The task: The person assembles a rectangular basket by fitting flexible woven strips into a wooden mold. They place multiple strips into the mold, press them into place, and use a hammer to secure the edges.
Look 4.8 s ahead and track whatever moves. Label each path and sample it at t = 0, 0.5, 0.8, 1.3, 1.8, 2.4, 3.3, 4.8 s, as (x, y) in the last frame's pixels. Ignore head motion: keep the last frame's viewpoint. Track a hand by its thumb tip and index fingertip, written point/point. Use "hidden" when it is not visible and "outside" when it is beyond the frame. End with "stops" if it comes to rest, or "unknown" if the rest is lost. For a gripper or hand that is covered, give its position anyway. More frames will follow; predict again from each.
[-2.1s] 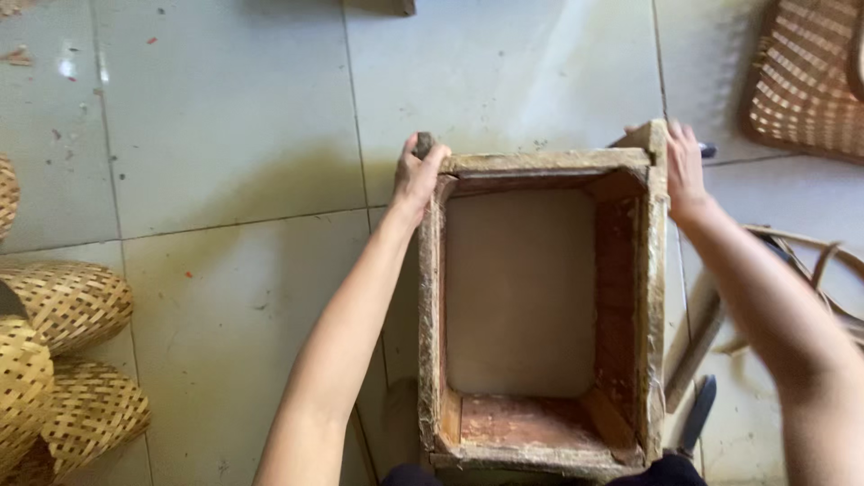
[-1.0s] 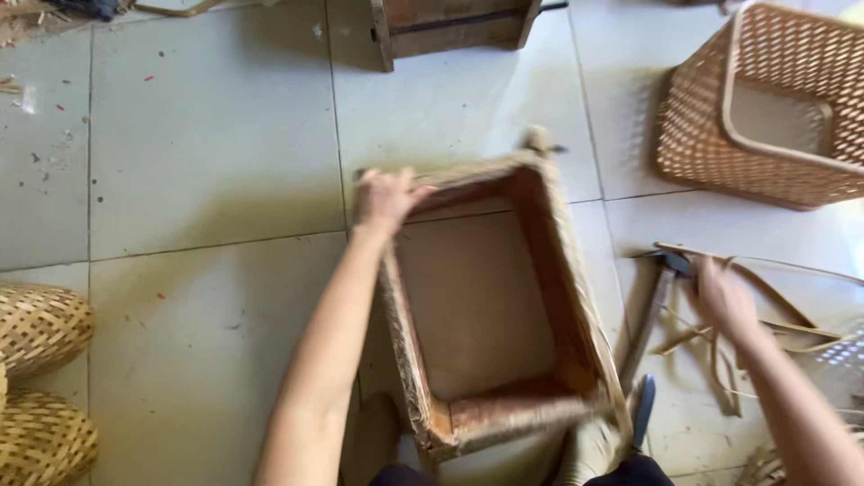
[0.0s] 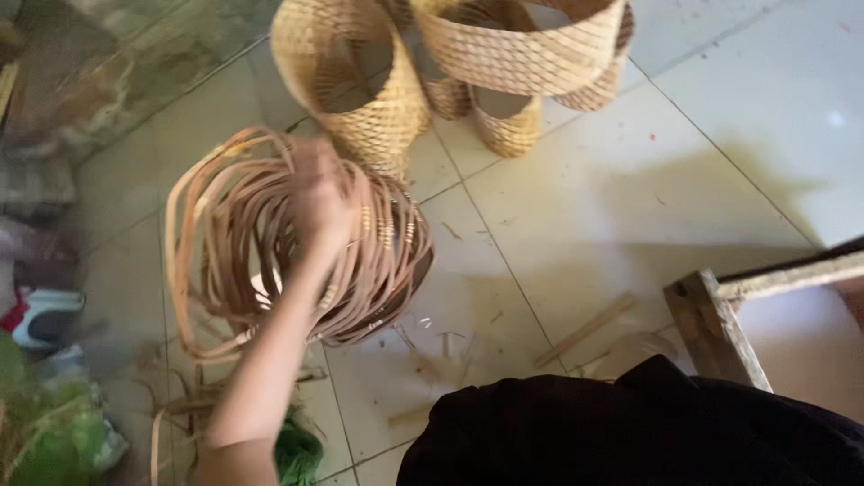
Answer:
bound rattan hoop: (250, 243) (260, 108) (554, 10) (707, 171) outside outside outside outside
bound rattan hoop: (257, 250) (257, 114) (518, 19) (678, 185) (652, 199) stops
left hand: (363, 156)/(332, 127) (293, 136)/(289, 146) (563, 152)/(570, 144) (632, 251)/(643, 247) (691, 273)/(723, 275) (782, 346)/(797, 340) (741, 265)/(757, 250) unknown
right hand: (785, 383)/(796, 360) outside outside outside/(854, 396) outside outside outside outside

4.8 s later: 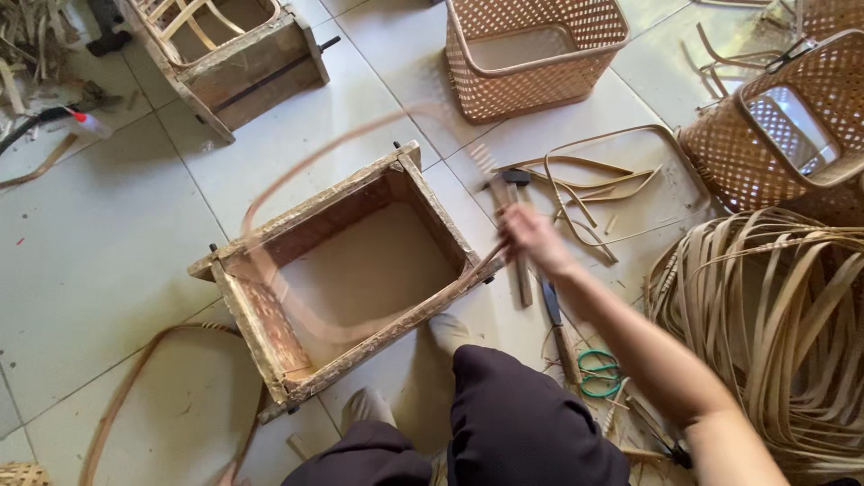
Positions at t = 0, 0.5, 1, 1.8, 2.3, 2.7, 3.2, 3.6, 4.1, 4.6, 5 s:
bound rattan hoop: (175, 418) (160, 430) (149, 392) (97, 375) (146, 446) (195, 484) stops
bound rattan hoop: hidden hidden hidden outside outside outside (107, 476) outside outside (99, 467) outside
bound rattan hoop: hidden hidden hidden outside outside outside (172, 422) (115, 474) outside (126, 440) (211, 421)
right hand: (515, 216)/(505, 216) (550, 160)/(543, 156) (293, 382)/(250, 381) (225, 349)/(212, 365) (240, 389)/(226, 414) (144, 432)/(75, 459) (258, 375)/(242, 406) (258, 408)/(228, 430) (260, 408)/(235, 424) (175, 389)/(129, 355) outside/(149, 485)

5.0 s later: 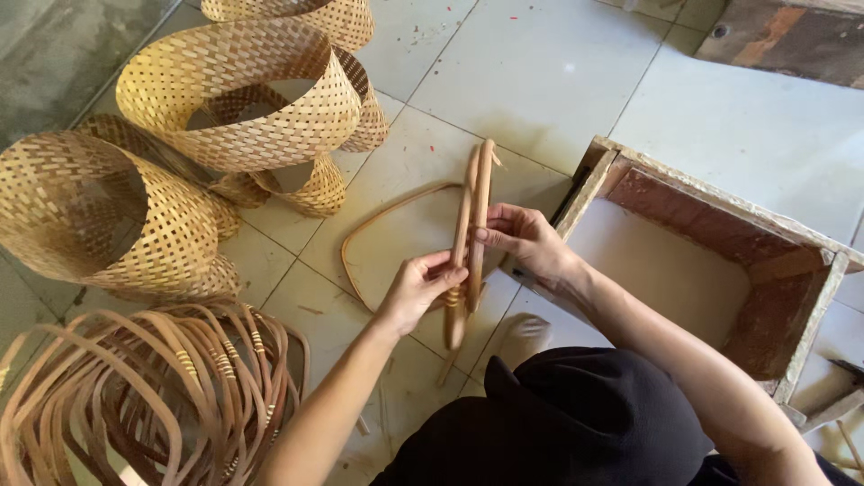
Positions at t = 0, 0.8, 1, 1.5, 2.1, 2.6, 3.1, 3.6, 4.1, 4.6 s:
bound rattan hoop: (463, 236) (358, 158) (488, 103) (735, 210) (703, 247) (706, 240) (694, 233) (695, 238) (687, 237) (674, 253)
bound rattan hoop: (479, 227) (418, 237) (412, 216) stops
left hand: (462, 271)/(470, 260) (480, 256)/(478, 240) (580, 266)/(584, 236) (601, 266)/(613, 272) (566, 278)/(571, 258) (543, 302)/(564, 258) (552, 296)/(550, 263) (561, 293)/(550, 265) (564, 294)/(551, 263) (558, 311)/(542, 281)
right hand: (477, 235)/(469, 224) (526, 212)/(512, 199) (652, 126)/(636, 112) outside (662, 343)/(636, 318) (657, 341)/(643, 321) (656, 328)/(640, 308) (759, 340)/(827, 315) (758, 362)/(794, 324) (728, 411)/(728, 368)

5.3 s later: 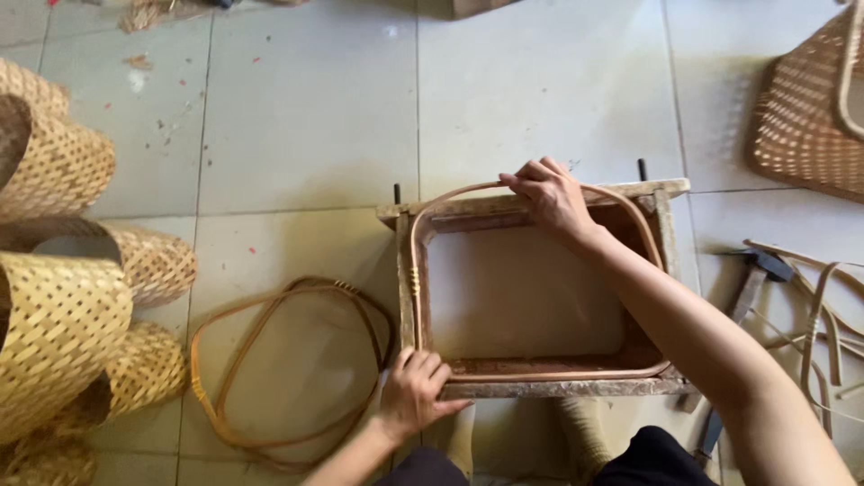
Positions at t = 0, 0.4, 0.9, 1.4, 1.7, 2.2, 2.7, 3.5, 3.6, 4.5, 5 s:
bound rattan hoop: (540, 279) (529, 277) (527, 268) (523, 268) (517, 271) (509, 266) (518, 271) (513, 275) (514, 276) (516, 259) (513, 263)
left hand: (468, 399)/(442, 375) (403, 232)/(391, 227) (405, 227)/(387, 224) (470, 224)/(469, 210) (509, 224)/(493, 213) (514, 223)/(504, 180) (540, 217)/(507, 171) (534, 211)/(508, 181) (533, 209)/(509, 182) (515, 383)/(521, 327) (587, 394)/(611, 342)
right hand: (511, 186)/(499, 175) (515, 207)/(501, 194) (511, 220)/(500, 206) (511, 223)/(501, 211) (600, 231)/(625, 185) (597, 274)/(588, 234) (501, 359)/(505, 350) (499, 349)/(504, 342) (499, 349)/(501, 341) (558, 379)/(538, 327) (553, 323)/(554, 310)

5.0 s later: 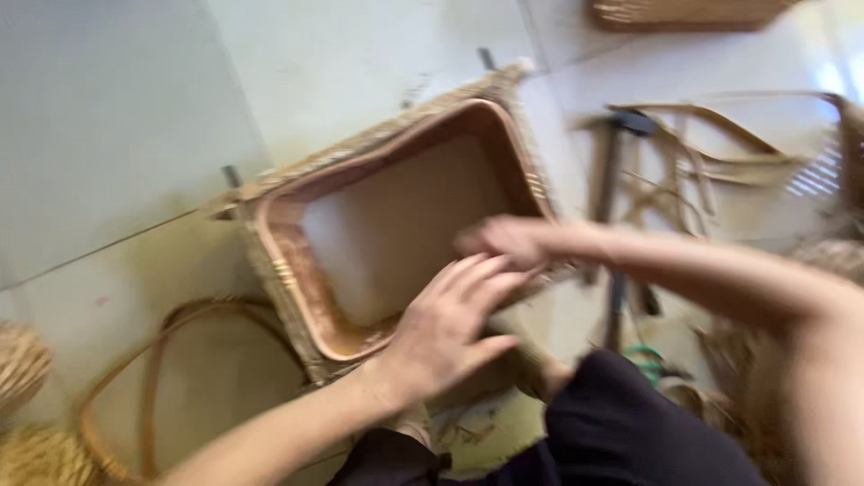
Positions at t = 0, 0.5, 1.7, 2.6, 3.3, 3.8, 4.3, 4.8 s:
rectangular wooden mold: (398, 229) (398, 229) (398, 229) (398, 229) (398, 229) (398, 229) (415, 218) (430, 228)
bound rattan hoop: (401, 229) (401, 229) (389, 235) (383, 235) (390, 235) (412, 232) (424, 220) (447, 242)
left hand: (507, 355)/(513, 295) outside (460, 300)/(457, 283) (445, 295)/(442, 287) (446, 338)/(452, 298) (379, 154)/(362, 112) (219, 215)/(173, 199) (260, 287)/(239, 254)
right hand: (465, 279)/(463, 263) (405, 277)/(409, 269) (537, 282)/(530, 267) (539, 274)/(543, 268) (548, 273)/(550, 271) (472, 140)/(470, 75) (540, 161)/(538, 143) (543, 199)/(542, 184)

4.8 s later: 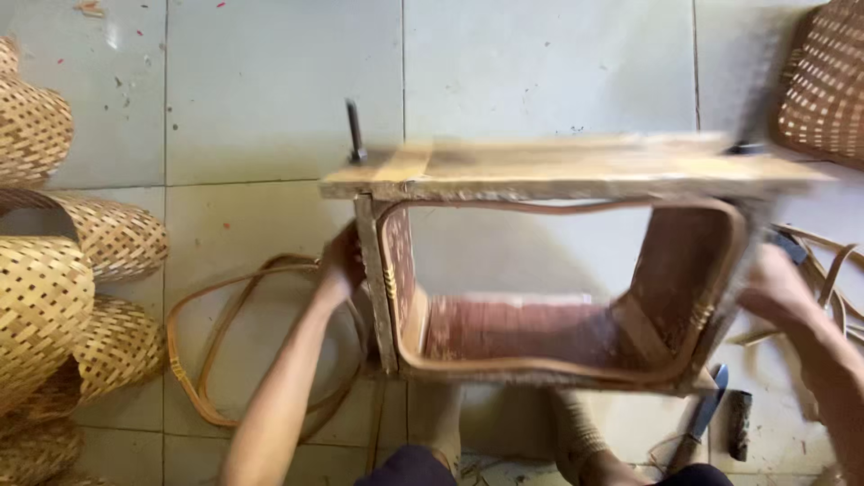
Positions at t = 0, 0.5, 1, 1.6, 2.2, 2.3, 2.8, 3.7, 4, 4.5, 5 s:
rectangular wooden mold: (553, 270) (588, 239) (564, 251) (576, 263) stops
bound rattan hoop: (558, 289) (546, 257) (554, 252) stops
bound rattan hoop: (266, 348) (266, 348) (268, 343) (265, 342) (523, 310) (599, 308) (608, 266) (610, 255) (599, 249) (597, 242) (585, 237)
left hand: (370, 255)/(365, 219) (401, 245)/(402, 224) (350, 362)/(342, 347) (320, 389)/(326, 378) (456, 411)/(473, 389) (481, 411)/(500, 390) (454, 424)/(465, 426) (465, 306)/(469, 292) (468, 339)/(462, 302) (468, 344)/(458, 290) (472, 345)/(446, 313)
right hand: (672, 290)/(674, 274) (660, 332)/(669, 304) (655, 290)/(658, 274) (657, 296)/(653, 280) (799, 261)/(808, 238) outside/(841, 219) (674, 335)/(665, 308) (581, 355)/(555, 338) (571, 354)/(550, 332) (565, 348)/(538, 325) (674, 271)/(708, 234)

